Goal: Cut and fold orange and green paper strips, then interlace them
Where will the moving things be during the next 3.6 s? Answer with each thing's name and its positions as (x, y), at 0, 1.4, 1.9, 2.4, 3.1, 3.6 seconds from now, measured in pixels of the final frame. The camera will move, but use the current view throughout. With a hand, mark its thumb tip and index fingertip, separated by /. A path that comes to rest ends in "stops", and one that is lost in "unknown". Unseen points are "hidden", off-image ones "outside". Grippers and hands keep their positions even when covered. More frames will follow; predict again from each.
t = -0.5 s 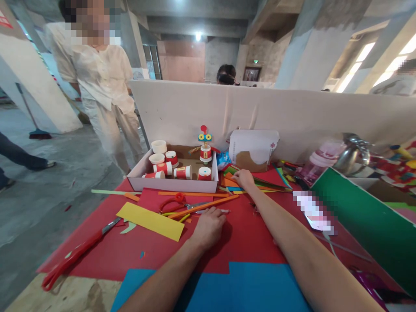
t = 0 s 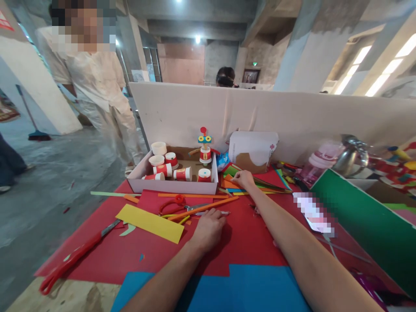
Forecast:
left hand: (220, 223)/(223, 225) (220, 224)/(224, 226) (226, 166)/(229, 166) (233, 168)/(235, 168) (230, 171)/(234, 171) (231, 173)/(234, 173)

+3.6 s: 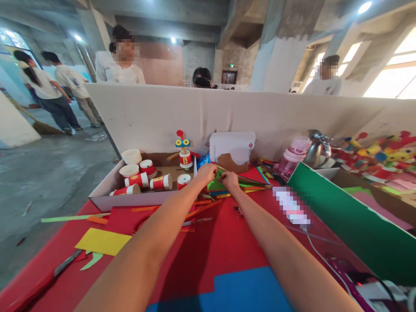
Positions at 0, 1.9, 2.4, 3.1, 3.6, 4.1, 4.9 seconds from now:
light green paper sheet: (217, 184) (231, 188) (240, 175) (195, 278) (197, 301) (188, 283) (195, 298)
red paper sheet: (249, 175) hidden hidden (238, 181) (235, 183) stops
right hand: (219, 180)/(218, 179) (238, 182)/(235, 184) (266, 166)/(258, 165) (262, 304)/(240, 281) outside outside outside

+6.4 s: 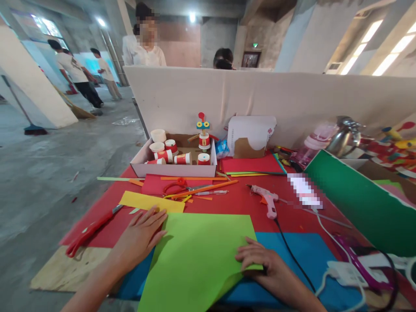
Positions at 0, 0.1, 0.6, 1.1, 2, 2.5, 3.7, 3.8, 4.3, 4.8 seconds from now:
light green paper sheet: (198, 258) (200, 258) (205, 253) (200, 245) (202, 239) (215, 214) (213, 218) stops
wide yellow paper strip: (152, 202) (152, 203) (141, 204) (128, 206) stops
left hand: (164, 231)/(168, 215) (158, 226)/(165, 214) (146, 210)/(152, 210) (164, 212)/(174, 205) (186, 204)/(193, 198) (172, 218)/(171, 226) (177, 214)/(172, 223) (177, 214)/(173, 222) (176, 215)/(174, 220) (174, 215)/(174, 219)
right hand: (240, 274)/(240, 275) (242, 270)/(241, 272) (247, 265)/(245, 265) (246, 252)/(247, 257) (243, 245)/(240, 246) (247, 216)/(244, 214) (251, 215)/(252, 214) (251, 215)/(251, 214) (252, 213)/(254, 210) (255, 214)/(254, 205)

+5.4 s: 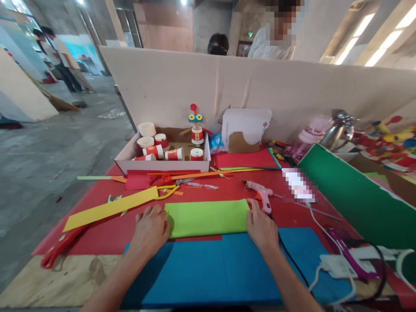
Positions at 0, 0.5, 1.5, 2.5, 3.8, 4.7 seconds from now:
left hand: (164, 219)/(165, 222) (165, 218)/(165, 220) (164, 217)/(165, 221) (164, 215)/(165, 218) (165, 214)/(164, 217) (180, 249)/(174, 215)
right hand: (250, 211)/(249, 202) (250, 211)/(246, 201) (248, 210)/(246, 201) (248, 210)/(245, 201) (197, 223)/(197, 203) (220, 219)/(222, 201)

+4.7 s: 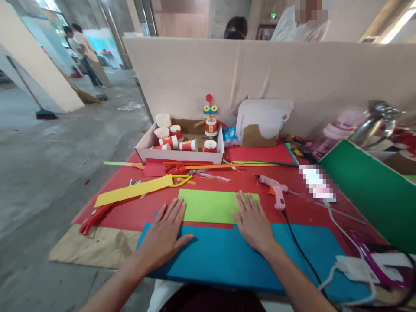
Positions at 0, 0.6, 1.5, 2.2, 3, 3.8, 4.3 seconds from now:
light green paper sheet: (217, 207) (218, 199) stops
left hand: (192, 234)/(187, 204) (216, 239)/(215, 209) (207, 230)/(213, 210) (182, 228)/(184, 212) (192, 221)/(192, 196) (206, 209)/(205, 214) (211, 193)/(212, 194)
right hand: (231, 211)/(233, 194) (208, 230)/(212, 204) (214, 230)/(213, 210) (246, 228)/(247, 209) (220, 202)/(230, 184) (204, 207)/(207, 188) (219, 191)/(217, 200)

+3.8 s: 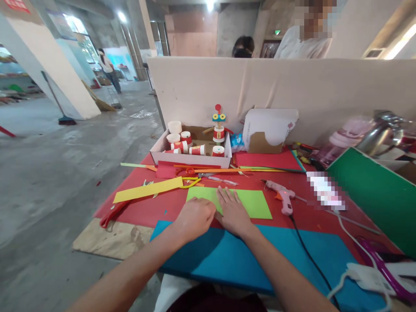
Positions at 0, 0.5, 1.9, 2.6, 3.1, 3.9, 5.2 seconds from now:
light green paper sheet: (228, 204) (228, 203) (228, 203) (236, 212) stops
large red-handled scissors: (117, 210) (117, 210) (117, 210) (116, 210) (115, 210) (69, 205) (176, 211)
left hand: (215, 210)/(214, 215) (219, 195)/(219, 197) (219, 204)/(222, 204) (147, 164)/(148, 168) (132, 183)/(132, 187) (69, 208)/(64, 207) (172, 217)/(185, 202)
right hand: (212, 209)/(215, 191) (227, 194)/(225, 203) (229, 191)/(228, 196) (206, 214)/(209, 192) (212, 207)/(208, 194) (211, 207)/(205, 196) (211, 201)/(217, 187)

